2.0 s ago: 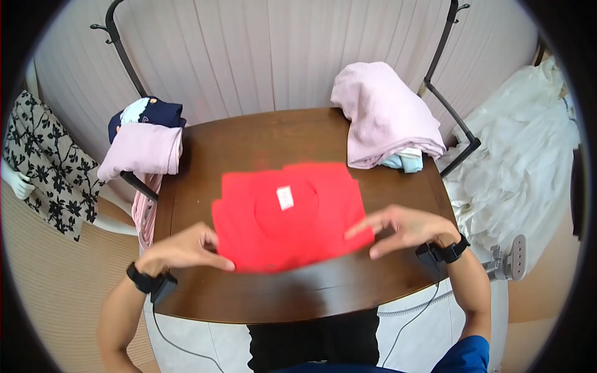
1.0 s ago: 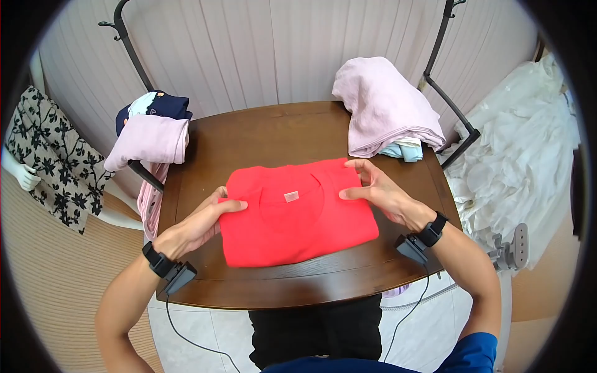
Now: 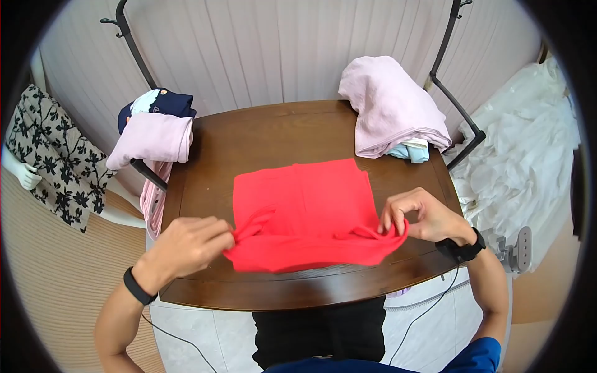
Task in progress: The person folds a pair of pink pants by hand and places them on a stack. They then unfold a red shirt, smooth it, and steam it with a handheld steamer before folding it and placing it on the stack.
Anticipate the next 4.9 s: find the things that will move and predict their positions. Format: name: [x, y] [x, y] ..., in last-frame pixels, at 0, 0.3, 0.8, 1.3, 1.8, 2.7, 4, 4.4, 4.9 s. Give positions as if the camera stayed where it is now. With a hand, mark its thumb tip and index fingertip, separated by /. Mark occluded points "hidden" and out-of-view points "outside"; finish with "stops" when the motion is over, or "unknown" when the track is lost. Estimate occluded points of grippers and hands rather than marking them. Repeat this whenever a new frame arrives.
red shirt: [306, 219] [312, 244] [309, 242] [309, 244] [310, 233] [308, 216] [308, 207] [307, 206] [305, 215]
left hand: [219, 248]/[223, 242] [229, 302]/[251, 293] [237, 301]/[276, 283] [252, 305]/[282, 275] [258, 268]/[277, 248] [250, 208]/[256, 217] [296, 261]/[305, 205] [266, 254]/[288, 211] [246, 236]/[256, 225]
right hand: [398, 232]/[403, 228] [414, 275]/[385, 274] [395, 293]/[358, 269] [388, 279]/[352, 268] [380, 249]/[358, 247] [366, 203]/[364, 216] [336, 251]/[323, 200] [354, 249]/[327, 215] [364, 226]/[353, 211]

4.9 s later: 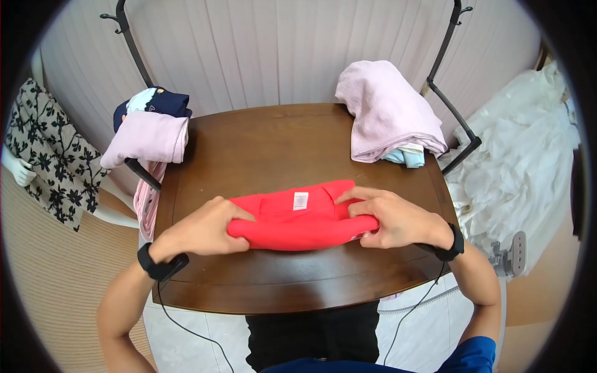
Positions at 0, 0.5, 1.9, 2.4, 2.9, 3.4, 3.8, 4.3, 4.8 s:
red shirt: [300, 219] [298, 203] [306, 219] [301, 220] [319, 223] [327, 191] [341, 189] stops
folded pink pants: [147, 138] [147, 138] [147, 138] [147, 138] [147, 138] [147, 138] [151, 132] [147, 121] [153, 138]
left hand: [241, 239]/[251, 229] [247, 188]/[244, 194] [253, 220]/[289, 195] [242, 221]/[268, 201] [244, 234]/[265, 211] [185, 180]/[193, 131] [146, 144]/[153, 118] [133, 133]/[131, 121] [163, 149]/[157, 124]
right hand: [360, 230]/[349, 216] [348, 187]/[351, 188] [364, 230]/[338, 200] [381, 229]/[343, 199] [391, 215]/[378, 191] [399, 181]/[390, 158] [408, 184]/[402, 160] [406, 188]/[403, 163] [409, 192]/[403, 166]

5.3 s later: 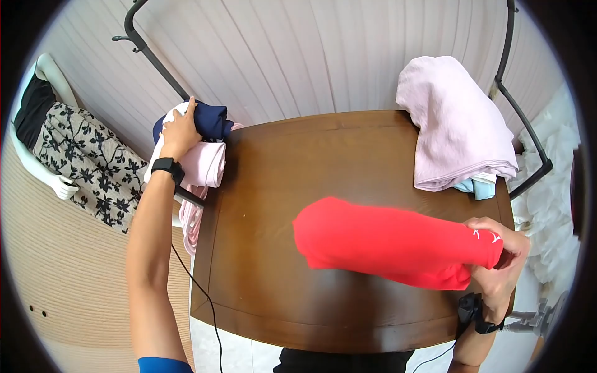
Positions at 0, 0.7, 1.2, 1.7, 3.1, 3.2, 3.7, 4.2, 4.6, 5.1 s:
red shirt: [394, 243] [395, 244] [396, 245] [393, 246] [406, 275] [406, 287] [396, 284] [118, 127] [127, 109] [129, 127]
folded navy garment with white print: [196, 121] [195, 118] [195, 117] [193, 119] [143, 147] stops
left hand: [197, 139]/[192, 98] [196, 131]/[185, 101] [196, 141]/[181, 97] [184, 135]/[173, 106] [382, 282]/[433, 241] [380, 289]/[430, 249] [394, 300]/[404, 229] [100, 128]/[100, 109] [113, 111]/[105, 97] [123, 124]/[121, 113]
right hand: [467, 264]/[470, 225] [464, 268]/[466, 229] [465, 264]/[467, 229] [465, 264]/[467, 228] [470, 284]/[481, 246] [480, 277]/[487, 233] [456, 223]/[431, 150] [387, 267]/[371, 237] [393, 260]/[379, 234] [384, 267]/[371, 242]

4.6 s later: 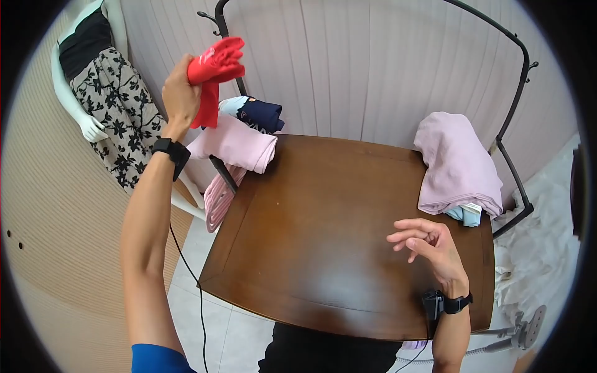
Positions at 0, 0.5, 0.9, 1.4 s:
red shirt: [211, 79] [197, 96] [231, 124] [232, 131]
left hand: [197, 75]/[195, 59] [192, 92]/[195, 80] [229, 130]/[229, 112] [248, 126]/[234, 105]
right hand: [406, 241]/[396, 225] [399, 247]/[390, 230] [396, 251]/[386, 236] [393, 255]/[384, 241]

